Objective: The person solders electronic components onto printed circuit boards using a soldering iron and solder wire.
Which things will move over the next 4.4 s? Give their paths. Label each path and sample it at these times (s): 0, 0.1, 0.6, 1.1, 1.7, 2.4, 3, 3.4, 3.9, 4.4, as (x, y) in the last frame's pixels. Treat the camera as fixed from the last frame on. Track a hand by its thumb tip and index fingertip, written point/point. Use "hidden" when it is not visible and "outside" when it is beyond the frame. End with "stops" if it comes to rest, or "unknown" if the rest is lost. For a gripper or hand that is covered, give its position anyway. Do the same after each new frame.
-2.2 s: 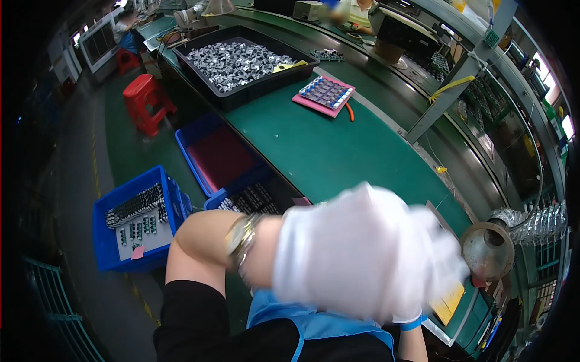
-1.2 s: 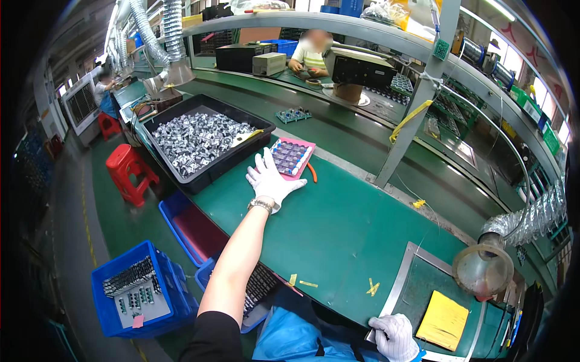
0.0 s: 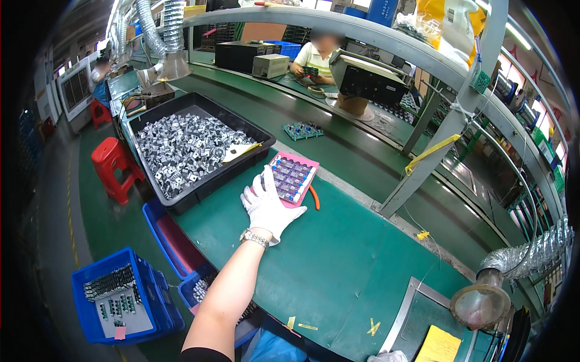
pink foam pad with circuit boards: (292, 178) (292, 178) (292, 178) (292, 178) (292, 178) (292, 178) (292, 178) (292, 178) (296, 181) (294, 191)
right hand: (371, 359)/outside (371, 361)/outside outside outside outside/(371, 361) outside/(372, 361) outside/(373, 360) outside (376, 360)/(371, 356) (376, 359)/(371, 357)

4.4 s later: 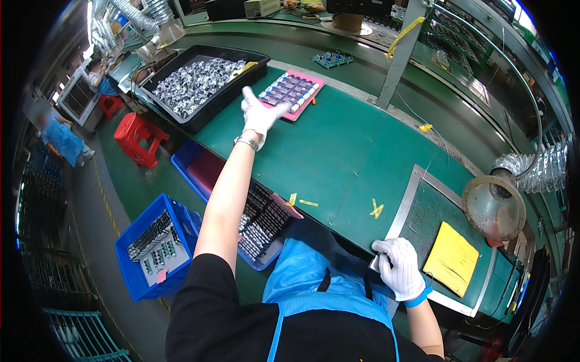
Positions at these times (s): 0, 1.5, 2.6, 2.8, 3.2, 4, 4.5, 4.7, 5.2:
pink foam pad with circuit boards: (291, 94) (290, 102) (319, 164) (319, 164) (319, 164) (317, 161) (316, 156) (315, 157) (330, 176)
yellow taped pad: (451, 259) (451, 259) (447, 257) (449, 258) (455, 266) (439, 188) (411, 134) (401, 138) (405, 144)
left hand: (288, 106)/(247, 87) (262, 110)/(270, 107) (285, 170)/(287, 176) (285, 169)/(286, 175) (284, 169)/(289, 167) (280, 172)/(287, 167) (282, 163)/(289, 156) (281, 167)/(288, 159) (293, 190)/(298, 178)
right hand: (384, 254)/(377, 248) (382, 256)/(376, 249) (439, 263)/(464, 228) (444, 259)/(468, 228) (464, 256)/(474, 245) (467, 198)/(456, 188) (429, 142)/(423, 137) (413, 151)/(404, 153) (437, 215)/(427, 209)

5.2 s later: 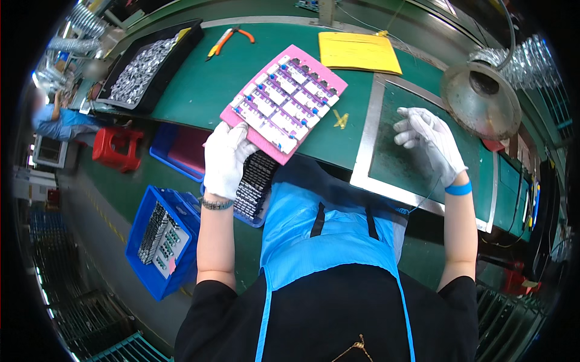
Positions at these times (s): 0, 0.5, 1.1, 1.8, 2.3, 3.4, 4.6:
pink foam pad with circuit boards: (285, 103) (377, 141) (409, 145) (418, 146) (415, 148) (414, 147) (419, 144)
left hand: (242, 125)/(248, 113) (340, 152)/(340, 138) (380, 169)/(384, 164) (392, 177)/(371, 116) (395, 182)/(400, 119) (398, 173)/(402, 118) (399, 184)/(395, 118)
right hand: (412, 114)/(401, 112) (429, 161)/(430, 145) (452, 164)/(457, 153) (416, 195)/(457, 156) (432, 161)/(452, 143) (444, 125)/(445, 110) (453, 157)/(456, 144)

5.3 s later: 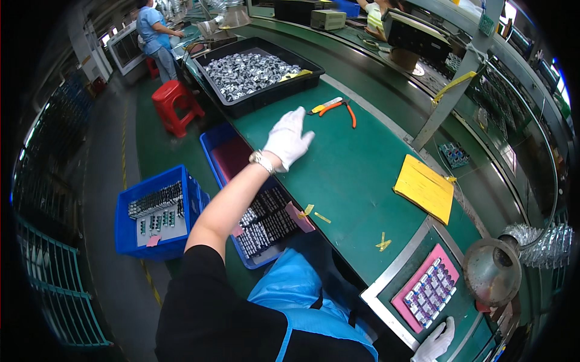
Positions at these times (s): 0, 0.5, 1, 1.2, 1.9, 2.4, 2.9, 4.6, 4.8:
orange-handled cutting pliers: (342, 110) (345, 109) (363, 110) (385, 118) stops
yellow and white utility knife: (325, 106) (324, 99) (346, 102) (370, 111) (372, 120) stops
black bin of metal components: (255, 74) (255, 74) (255, 74) (255, 74) (255, 72) (278, 89) (278, 102) (297, 102) (280, 103)
left hand: (314, 135)/(299, 109) (322, 107)/(322, 99) (352, 111)/(349, 110) (384, 123)/(370, 123) (260, 92)/(259, 93) (292, 128)/(286, 127) (296, 150)/(294, 150) (304, 140)/(297, 139) (296, 148)/(287, 146)

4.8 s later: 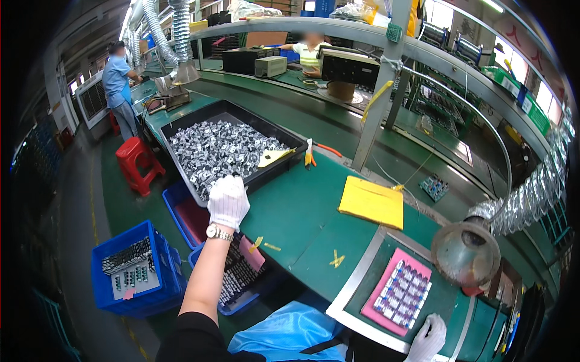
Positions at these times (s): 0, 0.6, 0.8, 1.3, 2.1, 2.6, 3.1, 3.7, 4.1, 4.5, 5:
soldering iron: hidden hidden hidden hidden hidden (496, 316) (504, 307) (487, 309) (482, 318) (479, 316) (474, 322)
left hand: (247, 188)/(238, 187) (248, 187)/(241, 183) (247, 188)/(239, 185) (336, 196)/(335, 180) (351, 207)/(336, 207) (343, 188)/(325, 189) (341, 188)/(325, 188) (344, 194)/(329, 193) (350, 214)/(351, 180) (349, 207)/(348, 183) (349, 196)/(343, 199)
right hand: (430, 321)/(434, 316) (432, 318)/(438, 309) (433, 319)/(437, 313) (437, 322)/(446, 312) (471, 323)/(463, 310) (497, 329)/(494, 320) (509, 311)/(508, 306) (487, 298)/(493, 293) (482, 317)/(487, 312) (474, 317)/(481, 311) (472, 320)/(479, 314)

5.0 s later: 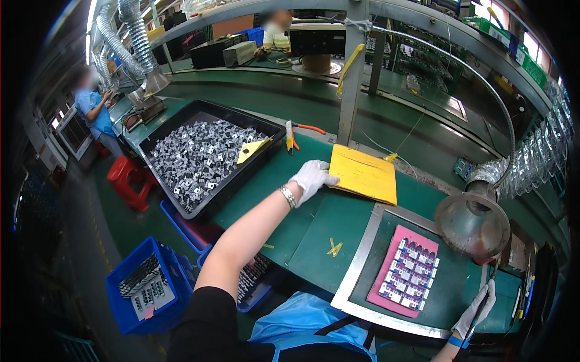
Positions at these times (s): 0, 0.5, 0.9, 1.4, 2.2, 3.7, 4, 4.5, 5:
yellow taped pad: (362, 175) (356, 179) (316, 155) (326, 161) stops
soldering iron: (488, 291) (490, 286) (490, 277) hidden hidden (465, 310) (419, 303) (454, 305) (446, 301)
solder wire: hidden hidden hidden hidden (376, 183) (358, 238) (360, 242) (364, 249) (381, 261)
left hand: (336, 175)/(331, 179) (327, 172)/(326, 172) (288, 152)/(293, 148) (375, 202)/(384, 196) (363, 199)/(362, 198) (383, 294)/(391, 292) (385, 315)/(392, 308) (349, 247)/(346, 247) (368, 285)/(382, 271)
right hand: (485, 290)/(492, 283) (487, 285)/(494, 279) (486, 282)/(492, 276) (490, 282)/(494, 278) (485, 290)/(492, 281) (456, 331)/(463, 316) (396, 318)/(401, 306) (437, 314)/(448, 309) (430, 309)/(440, 301)

